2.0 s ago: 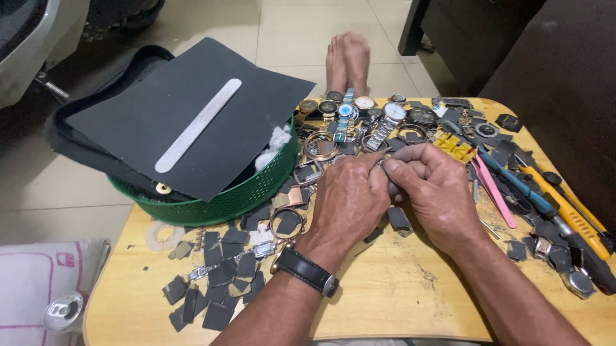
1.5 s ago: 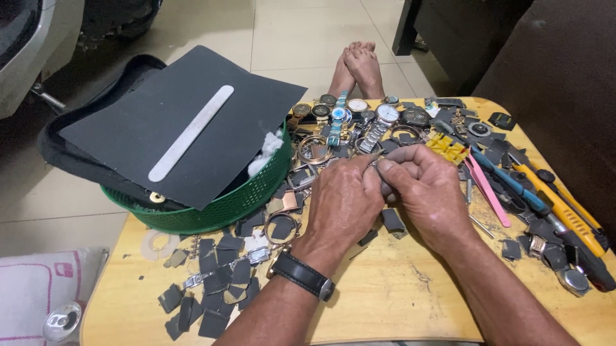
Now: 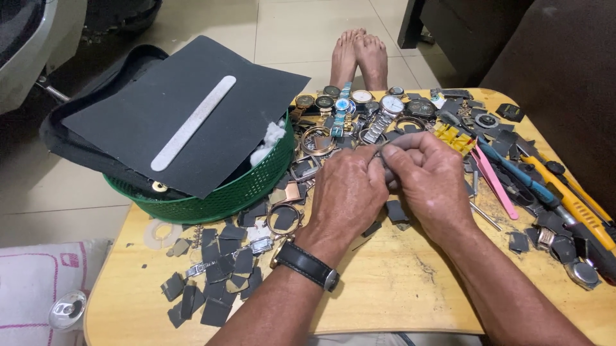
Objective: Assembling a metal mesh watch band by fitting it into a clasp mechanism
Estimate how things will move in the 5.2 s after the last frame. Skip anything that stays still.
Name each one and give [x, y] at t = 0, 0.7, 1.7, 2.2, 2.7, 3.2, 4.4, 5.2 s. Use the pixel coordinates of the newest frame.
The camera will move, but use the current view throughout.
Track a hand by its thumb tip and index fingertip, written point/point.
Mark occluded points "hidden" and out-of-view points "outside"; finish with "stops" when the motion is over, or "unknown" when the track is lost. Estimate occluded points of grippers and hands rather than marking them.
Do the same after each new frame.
silver rectangular watch case with metal band: [382, 157] [384, 157] [378, 153] [383, 162] [379, 159] [384, 163] [381, 149] [386, 144]
left hand: [378, 161]/[384, 152] [370, 159]/[381, 152] [364, 155]/[374, 158] [369, 153]/[380, 176] [358, 150]/[373, 156] [367, 153]/[379, 157] [365, 159]/[367, 140] [372, 157]/[378, 139]
right hand: [389, 149]/[390, 146] [403, 142]/[402, 137] [386, 151]/[389, 145] [391, 140]/[396, 137] [392, 147]/[403, 130] [395, 142]/[406, 130] [400, 140]/[409, 135] [391, 140]/[407, 130]

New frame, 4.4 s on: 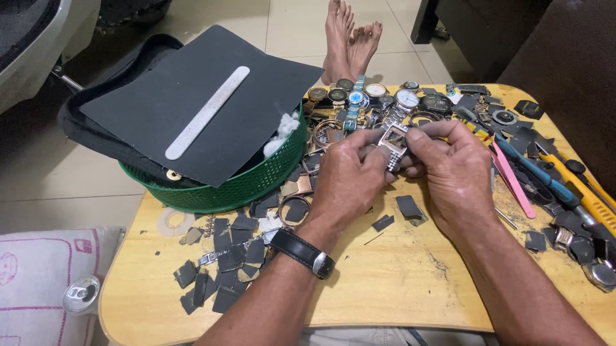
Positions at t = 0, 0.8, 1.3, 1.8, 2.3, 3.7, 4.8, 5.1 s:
silver rectangular watch case with metal band: [394, 143] [399, 138] [391, 151] [390, 154] [396, 159] stops
yellow plastic watch band holder: [479, 133] [479, 133] [479, 133] [479, 133] [479, 133] [466, 141] [493, 117] [493, 117]
left hand: [378, 153]/[379, 133] [385, 150]/[391, 132] [376, 139]/[387, 144] [374, 150]/[384, 141] [382, 158]/[389, 147] [383, 155]/[385, 147] [384, 155]/[389, 150] [384, 156]/[389, 151]
right hand: [413, 134]/[423, 130] [404, 133]/[421, 124] [393, 146]/[397, 129] [402, 144]/[410, 132] [414, 137]/[424, 128] [467, 156]/[488, 140] [481, 148]/[491, 140] [474, 154]/[488, 152]

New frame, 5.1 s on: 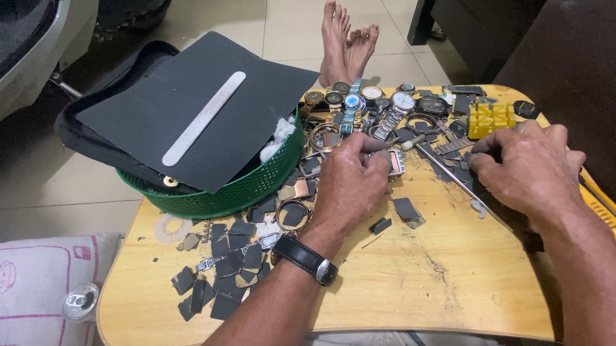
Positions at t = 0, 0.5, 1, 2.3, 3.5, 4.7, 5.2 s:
right hand: [473, 156]/[487, 153] [494, 145]/[492, 140] [487, 137]/[495, 140] [406, 156]/[412, 154] [424, 149]/[411, 141] [440, 131]/[442, 135] [419, 142]/[411, 133]

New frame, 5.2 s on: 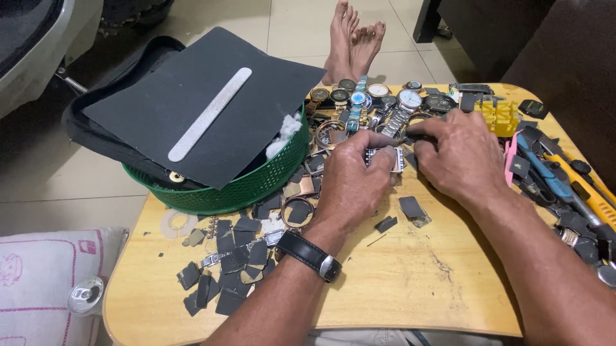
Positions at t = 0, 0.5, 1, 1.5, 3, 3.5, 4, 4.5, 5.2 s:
small dark sandpaper piece: hidden [435, 129] [403, 148] [405, 145] [402, 147] [407, 145] [408, 143] [400, 148] [409, 143]
right hand: [421, 140]/[414, 130] [456, 123]/[453, 115] [413, 153]/[405, 142] [413, 148]/[414, 141] [412, 151]/[423, 130] [413, 148]/[425, 127] [416, 148]/[425, 131] [408, 152]/[424, 130] [419, 144]/[431, 129]

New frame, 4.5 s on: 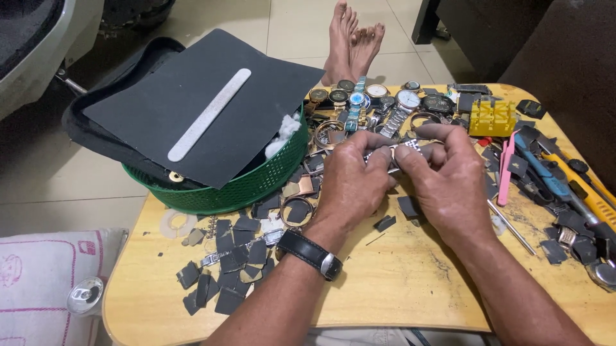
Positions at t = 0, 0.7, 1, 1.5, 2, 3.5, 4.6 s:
small dark sandpaper piece: [398, 147] [408, 142] [411, 136] [406, 139] [404, 140] [398, 141] [398, 145]
right hand: [407, 151]/[423, 129] [417, 143]/[429, 128] [423, 136]/[432, 130] [411, 142]/[426, 129] [411, 145]/[424, 131] [406, 143]/[413, 128] [406, 152]/[413, 137]

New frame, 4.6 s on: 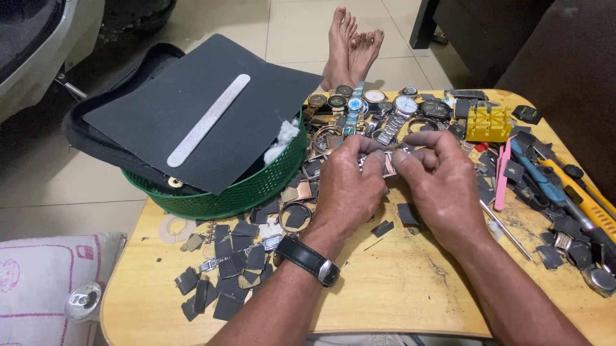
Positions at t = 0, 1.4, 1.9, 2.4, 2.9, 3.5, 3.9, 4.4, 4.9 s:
small dark sandpaper piece: [397, 151] [409, 153] [397, 147] [400, 144] [396, 144] [401, 141] hidden hidden hidden
left hand: [374, 158]/[381, 153] [371, 148]/[383, 156] [381, 154]/[394, 163] [384, 157]/[389, 170] [385, 155]/[404, 158] [387, 160]/[392, 145] [380, 155]/[381, 146] stops
right hand: [404, 158]/[411, 142] [416, 140]/[428, 129] [400, 145]/[417, 136] [408, 149]/[415, 141] [404, 151]/[399, 149] [406, 141]/[419, 134] [396, 154]/[408, 135] [406, 144]/[413, 134] [403, 143]/[411, 134]

